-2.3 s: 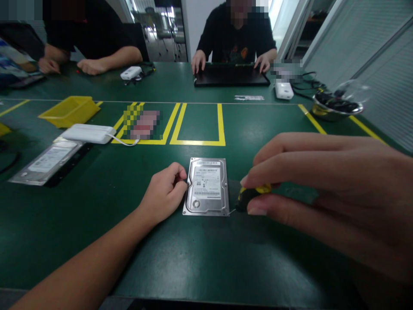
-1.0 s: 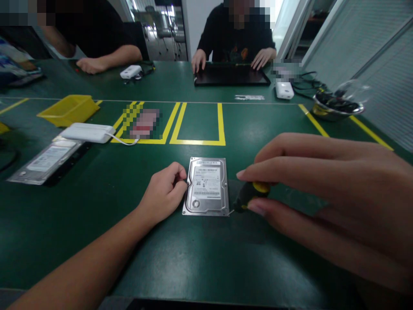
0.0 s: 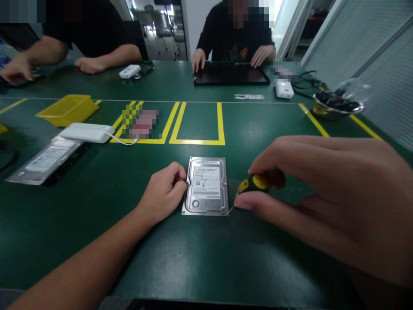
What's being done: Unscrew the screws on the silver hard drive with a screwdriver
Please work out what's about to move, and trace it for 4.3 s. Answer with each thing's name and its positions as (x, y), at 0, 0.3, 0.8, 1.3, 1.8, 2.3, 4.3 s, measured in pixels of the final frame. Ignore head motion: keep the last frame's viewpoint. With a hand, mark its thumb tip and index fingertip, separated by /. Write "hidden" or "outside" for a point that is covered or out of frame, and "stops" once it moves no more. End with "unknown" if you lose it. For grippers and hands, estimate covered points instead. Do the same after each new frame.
black and yellow screwdriver: (247, 189) (248, 191) (247, 196) (245, 200) (248, 188) (250, 187) (336, 157)
silver hard drive: (206, 185) (206, 185) (206, 185) (206, 185) (206, 185) (206, 185) (213, 192)
left hand: (181, 181)/(183, 181) (181, 181)/(183, 181) (181, 181)/(184, 181) (181, 181)/(183, 181) (182, 181)/(183, 181) (181, 181)/(183, 181) (230, 223)/(233, 214)
right hand: (242, 201)/(259, 186) (253, 198)/(259, 189) (270, 203)/(246, 196) (278, 206)/(241, 206) (247, 199)/(249, 185) (251, 194)/(257, 188) (342, 170)/(359, 175)

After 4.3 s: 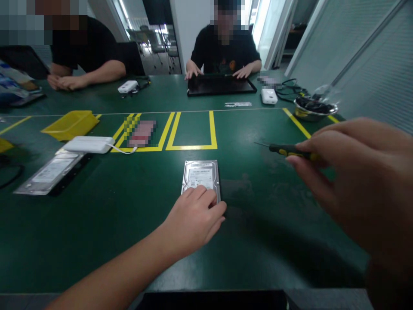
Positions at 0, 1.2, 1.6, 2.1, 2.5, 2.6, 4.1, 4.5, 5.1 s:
black and yellow screwdriver: (287, 151) (286, 164) stops
silver hard drive: (201, 185) (196, 179) (203, 180) (203, 180) (202, 179) (202, 180) hidden hidden outside
left hand: (221, 216)/(223, 208) (222, 204)/(210, 164) (221, 201)/(203, 150) (217, 193)/(208, 152) (215, 191)/(201, 151) (214, 192)/(201, 151) unknown
right hand: (294, 160)/(306, 163) (289, 170)/(297, 163) (295, 173)/(308, 160) (299, 173)/(312, 159) stops

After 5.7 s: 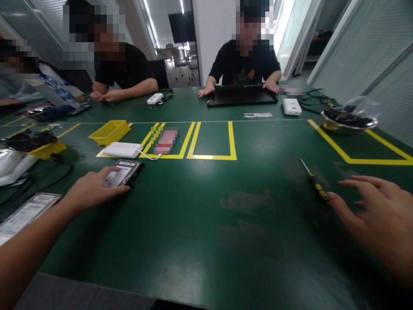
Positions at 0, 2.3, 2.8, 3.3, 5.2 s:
silver hard drive: (25, 217) hidden (101, 181) hidden hidden
silver hard drive: (122, 176) (241, 202) stops
right hand: (331, 193)/(341, 183) (240, 231)/(219, 214) (238, 234)/(220, 215) stops

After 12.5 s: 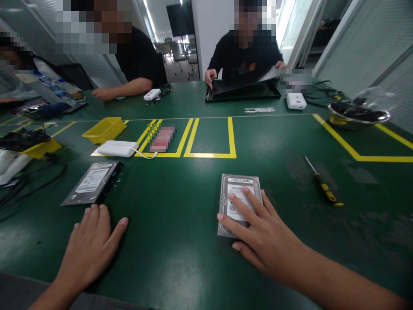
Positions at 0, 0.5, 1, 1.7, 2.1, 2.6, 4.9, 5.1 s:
black and yellow screwdriver: (323, 184) (323, 184) (323, 184) (323, 184) (323, 184) (316, 176) hidden hidden
silver hard drive: (240, 204) (240, 204) (240, 204) (240, 204) (239, 206) (243, 206) (247, 214) (246, 214)
right hand: (236, 243)/(219, 219) (236, 243)/(219, 219) (238, 240)/(219, 219) (237, 241)/(219, 219) (246, 230)/(236, 201) (316, 187)/(313, 179) unknown

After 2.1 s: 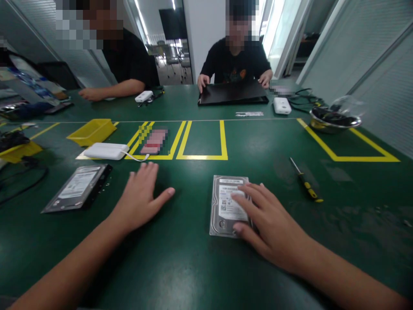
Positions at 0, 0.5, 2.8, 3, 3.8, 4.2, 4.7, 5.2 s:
black and yellow screwdriver: (306, 183) (301, 175) hidden hidden hidden (409, 212) (407, 210) (371, 194)
silver hard drive: (230, 205) (234, 205) (239, 213) stops
left hand: (163, 185)/(149, 165) (270, 261)/(266, 208) (247, 256)/(245, 203) unknown
right hand: (238, 228)/(227, 201) (302, 185)/(299, 178) unknown

